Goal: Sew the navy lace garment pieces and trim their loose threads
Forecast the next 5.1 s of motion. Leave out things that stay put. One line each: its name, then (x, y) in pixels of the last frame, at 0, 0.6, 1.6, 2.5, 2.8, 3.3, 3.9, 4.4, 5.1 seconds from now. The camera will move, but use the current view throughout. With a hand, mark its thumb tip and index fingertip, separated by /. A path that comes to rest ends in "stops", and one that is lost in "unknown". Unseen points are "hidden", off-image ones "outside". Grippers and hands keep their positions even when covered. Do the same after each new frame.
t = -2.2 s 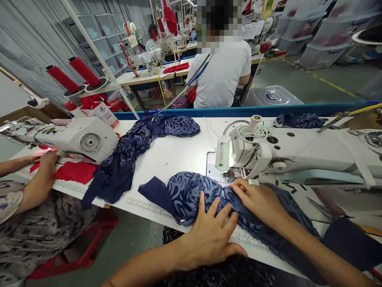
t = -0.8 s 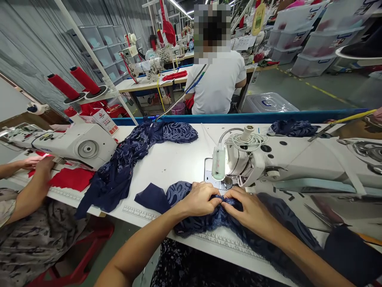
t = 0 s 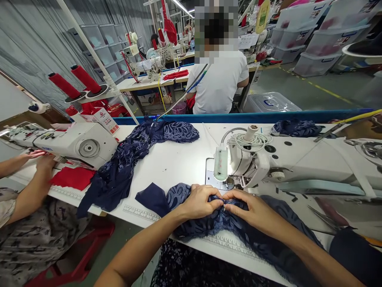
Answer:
navy lace bra: (224, 217) (232, 215) (231, 215) (234, 211) (226, 210) (227, 211) (229, 212) stops
left hand: (222, 201)/(222, 201) (234, 228)/(230, 212) (242, 252)/(234, 222) (241, 239)/(232, 211) (231, 229)/(224, 205) (233, 229)/(225, 202) (234, 233)/(227, 206) (235, 239)/(230, 214) (235, 248)/(231, 221)
right hand: (227, 202)/(225, 201) (225, 195)/(227, 197) (222, 192)/(228, 196) (242, 209)/(227, 204) (236, 206)/(224, 201) (243, 205)/(229, 197) (238, 208)/(223, 196) (230, 196)/(226, 191) (225, 193)/(229, 197)

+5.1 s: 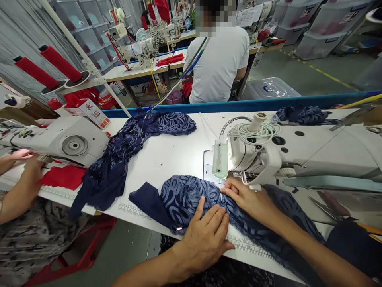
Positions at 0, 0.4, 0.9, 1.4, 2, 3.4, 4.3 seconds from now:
navy lace bra: (230, 209) (225, 207) (224, 208) (199, 216) (199, 218) (213, 215) (209, 214)
pink thread snips: hidden hidden hidden (299, 223) (299, 223) (238, 232) (234, 232)
left hand: (234, 245)/(230, 217) (214, 200)/(214, 193) (217, 193)/(212, 191) (198, 197)/(199, 198) (200, 204)/(202, 201) (217, 209)/(215, 211) (219, 218)/(220, 220)
right hand: (224, 187)/(228, 191) (242, 193)/(237, 187) (242, 196)/(243, 199) (216, 247)/(207, 235) (211, 204)/(207, 205) (236, 228)/(234, 234) (223, 227)/(229, 235)

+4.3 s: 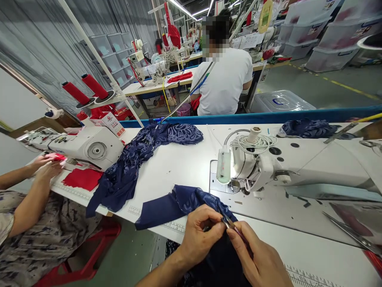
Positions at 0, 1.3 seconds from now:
right hand: (228, 232)/(234, 242) (232, 240)/(234, 249)

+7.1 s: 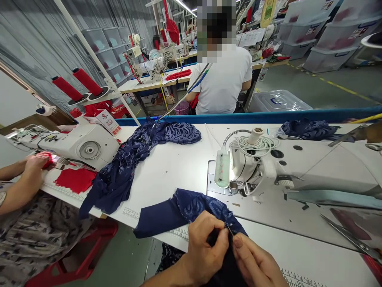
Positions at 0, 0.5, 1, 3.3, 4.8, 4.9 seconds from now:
navy lace bra: (215, 217) (215, 218) (218, 220) (215, 219) (188, 231) (194, 231)
pink thread snips: hidden hidden (253, 243) (250, 247) (239, 225) (245, 230)
left hand: (221, 228)/(227, 235) (222, 230)/(229, 237) (223, 233)/(231, 236) (225, 236)/(227, 245) (214, 200)/(215, 202) (220, 204)/(221, 207)

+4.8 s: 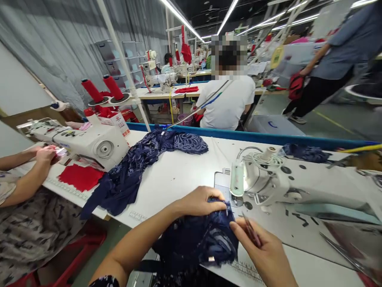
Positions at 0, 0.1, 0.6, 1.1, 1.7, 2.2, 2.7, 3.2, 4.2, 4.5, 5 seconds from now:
navy lace bra: (202, 235) (205, 237) (206, 239) (206, 241) (204, 236) (185, 190) (187, 206) stops
pink thread snips: (252, 232) (255, 238) (275, 242) (247, 232) (251, 234) (252, 241) (247, 232) (235, 235) (238, 234) (239, 234) (241, 229)
left hand: (227, 207)/(228, 209) (230, 212)/(231, 216) (228, 214)/(231, 217) (229, 216)/(232, 218) (224, 208)/(221, 211) (208, 201)/(210, 203) (216, 216)/(218, 224) (218, 219)/(223, 225) (221, 224)/(227, 229) (220, 224)/(225, 229) (212, 219)/(216, 225)
right hand: (232, 223)/(234, 231) (239, 229)/(240, 233) (254, 228)/(254, 226) (233, 222)/(233, 223) (236, 225)/(235, 225) (233, 228)/(232, 231) (230, 225)/(231, 229) (231, 244)/(228, 234) unknown

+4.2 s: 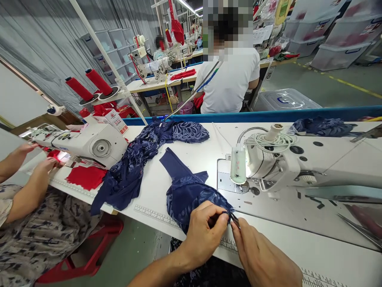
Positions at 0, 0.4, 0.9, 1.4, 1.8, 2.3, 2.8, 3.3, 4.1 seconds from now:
navy lace bra: (191, 199) (192, 200) (190, 197) (186, 210) (182, 205) (183, 204) stops
pink thread snips: (242, 224) (244, 224) (246, 219) (269, 220) (289, 221) stops
left hand: (225, 214)/(231, 219) (223, 214)/(229, 219) (214, 210)/(219, 215) (212, 214)/(214, 211) (195, 204)/(197, 206) (201, 207)/(206, 208) (205, 209)/(211, 211) (209, 217)/(215, 217) (217, 211)/(214, 214)

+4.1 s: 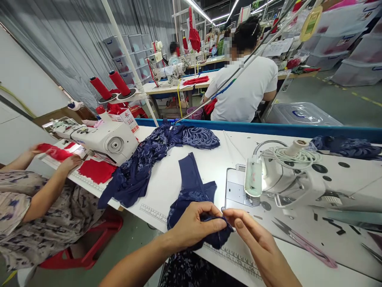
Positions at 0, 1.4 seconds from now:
navy lace bra: (195, 207) (219, 235)
left hand: (228, 221)/(225, 223) (246, 212)/(245, 206)
right hand: (233, 219)/(224, 216) (258, 223)/(249, 217)

